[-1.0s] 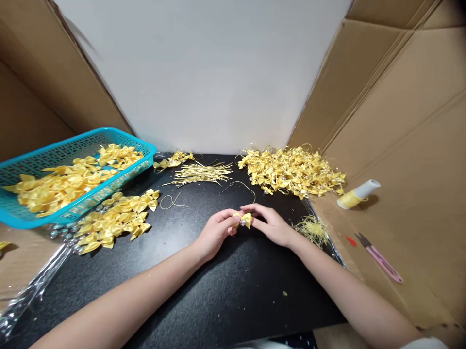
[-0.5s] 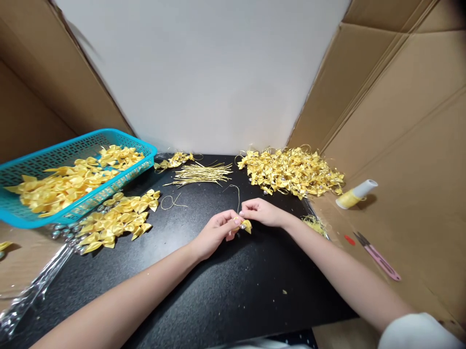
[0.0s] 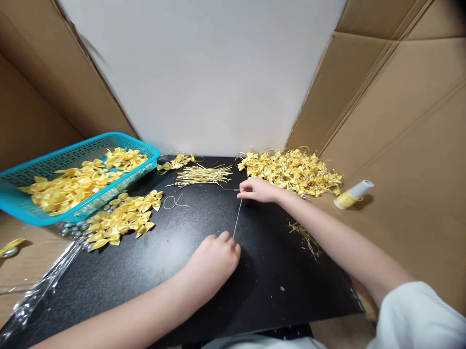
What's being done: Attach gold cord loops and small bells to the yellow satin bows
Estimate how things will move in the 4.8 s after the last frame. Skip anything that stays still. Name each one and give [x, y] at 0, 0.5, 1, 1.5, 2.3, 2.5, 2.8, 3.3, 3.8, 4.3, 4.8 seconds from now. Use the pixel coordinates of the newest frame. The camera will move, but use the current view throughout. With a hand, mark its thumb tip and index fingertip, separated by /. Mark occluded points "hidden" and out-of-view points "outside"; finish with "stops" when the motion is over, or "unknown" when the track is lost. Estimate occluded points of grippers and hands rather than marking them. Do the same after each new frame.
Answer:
yellow satin bow with bell and gold cord: [244, 231] [242, 237] [241, 243] [243, 246] [236, 247] [235, 248] [232, 248] [234, 251] [245, 263] [242, 255] [232, 230]
left hand: [229, 254]/[230, 258] [236, 257]/[244, 239] [248, 250]/[240, 243] [245, 254]/[243, 250] [233, 243]/[227, 246] [235, 253]/[225, 254] [232, 277]/[237, 250] [226, 262]/[238, 258] [232, 261]/[245, 266] [232, 225]/[233, 212] [216, 189]/[217, 195]
right hand: [236, 199]/[248, 198] [232, 184]/[241, 183] [227, 185]/[237, 185] [231, 183]/[240, 184] [236, 179]/[246, 180] [242, 175]/[251, 176] [240, 176]/[248, 178] [259, 181]/[262, 182] [240, 170]/[239, 173] [234, 169]/[230, 173] [252, 197]/[251, 204]

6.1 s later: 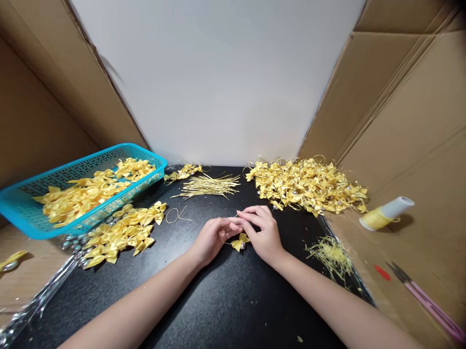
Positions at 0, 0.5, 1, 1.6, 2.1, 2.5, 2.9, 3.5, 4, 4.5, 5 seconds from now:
left hand: [232, 222]/[236, 231] [235, 229]/[238, 242] [234, 225]/[242, 231] [230, 229]/[240, 212] [216, 253]/[231, 232] [249, 240]/[248, 223] [244, 237]/[241, 239] [233, 245]/[235, 246] [239, 234]/[241, 228] [247, 232]/[245, 233] [238, 237]/[242, 236]
right hand: [241, 220]/[233, 215] [236, 225]/[232, 228] [248, 226]/[250, 230] [262, 218]/[262, 222] [270, 215]/[270, 219] [264, 216]/[264, 221] [265, 211]/[265, 215] [274, 200]/[274, 204] [275, 198]/[276, 202] [274, 199]/[273, 202] [281, 194]/[281, 196]

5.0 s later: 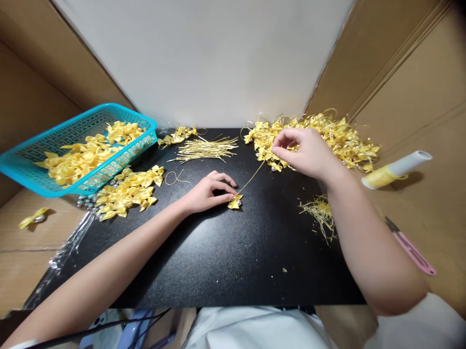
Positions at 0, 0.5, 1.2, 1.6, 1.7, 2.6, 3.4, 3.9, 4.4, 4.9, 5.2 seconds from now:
left hand: [233, 196]/[237, 195] [249, 190]/[249, 189] [252, 188]/[255, 186] [252, 190]/[255, 182] [258, 194]/[262, 182] [255, 182]/[246, 195] [240, 200]/[240, 201] [242, 202]/[238, 195] [239, 196]/[236, 192] [236, 203]/[237, 204] [238, 205]/[239, 207]
right hand: [277, 151]/[276, 154] [275, 151]/[275, 154] [282, 155]/[284, 159] [275, 181]/[276, 183] [271, 173]/[273, 174] [239, 184]/[238, 184] [251, 179]/[257, 183] [261, 192]/[264, 192] [242, 195]/[243, 199] [241, 195]/[241, 200] [246, 188]/[248, 193]

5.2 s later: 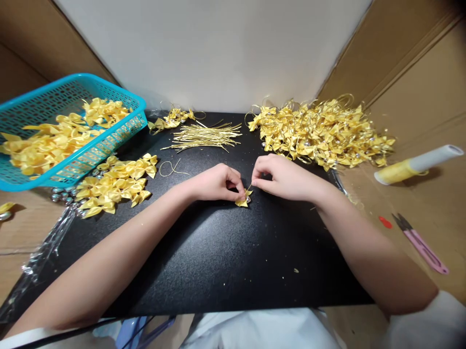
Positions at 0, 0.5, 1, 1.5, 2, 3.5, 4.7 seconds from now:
left hand: [244, 201]/[246, 202] [242, 197]/[244, 187] [244, 199]/[243, 188] [245, 200]/[243, 188] [245, 197]/[245, 195] stops
right hand: [254, 182]/[255, 187] [256, 178]/[256, 184] [256, 178]/[257, 183] [258, 175]/[260, 180] [256, 177]/[257, 182] [258, 174]/[260, 179] [262, 170]/[264, 176]

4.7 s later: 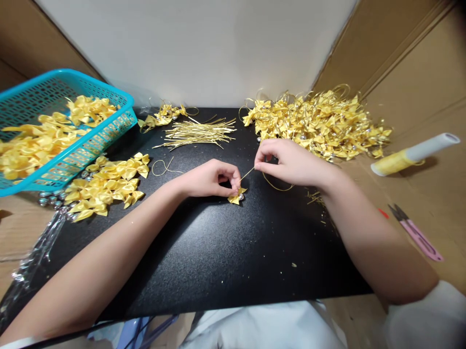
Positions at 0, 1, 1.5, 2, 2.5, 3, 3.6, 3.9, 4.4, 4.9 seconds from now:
yellow satin bow with bell and gold cord: [237, 196] [238, 195] [240, 190] [243, 180] [243, 160] [244, 148] [243, 148] [241, 145] [242, 148] [250, 158]
left hand: [240, 196]/[238, 193] [239, 194]/[239, 188] [237, 193]/[234, 187] [242, 189]/[237, 185] [240, 167]/[239, 166] [240, 152]/[237, 152] [237, 159]/[234, 171] [236, 158]/[233, 168] [241, 157]/[230, 165] [246, 164]/[258, 142]
right hand: [257, 166]/[259, 172] [269, 153]/[273, 160] [268, 157]/[271, 162] [285, 150]/[293, 157] [248, 176]/[261, 171] [253, 153]/[252, 166] [257, 153]/[256, 168] [249, 155]/[247, 162] [255, 156]/[247, 164] [254, 166]/[253, 173]

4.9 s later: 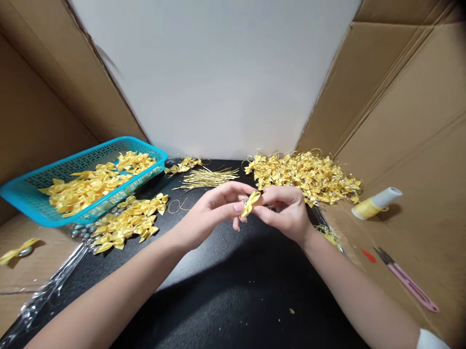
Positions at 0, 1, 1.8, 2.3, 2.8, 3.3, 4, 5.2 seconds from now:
yellow satin bow with bell and gold cord: [250, 204] [249, 205] [243, 201] [227, 206] [235, 218] [249, 260] [254, 261] [241, 259]
left hand: [247, 208]/[254, 194] [254, 216]/[255, 193] [243, 207]/[245, 196] [233, 208]/[227, 208] [243, 228]/[233, 232] [250, 262]/[243, 261] [240, 257]/[236, 260] [205, 185]/[206, 183]
right hand: [252, 209]/[251, 213] [248, 212]/[255, 209] [257, 206]/[268, 207] [312, 173]/[320, 186] [312, 179]/[321, 190] [240, 184]/[243, 186] [185, 208]/[185, 202] unknown

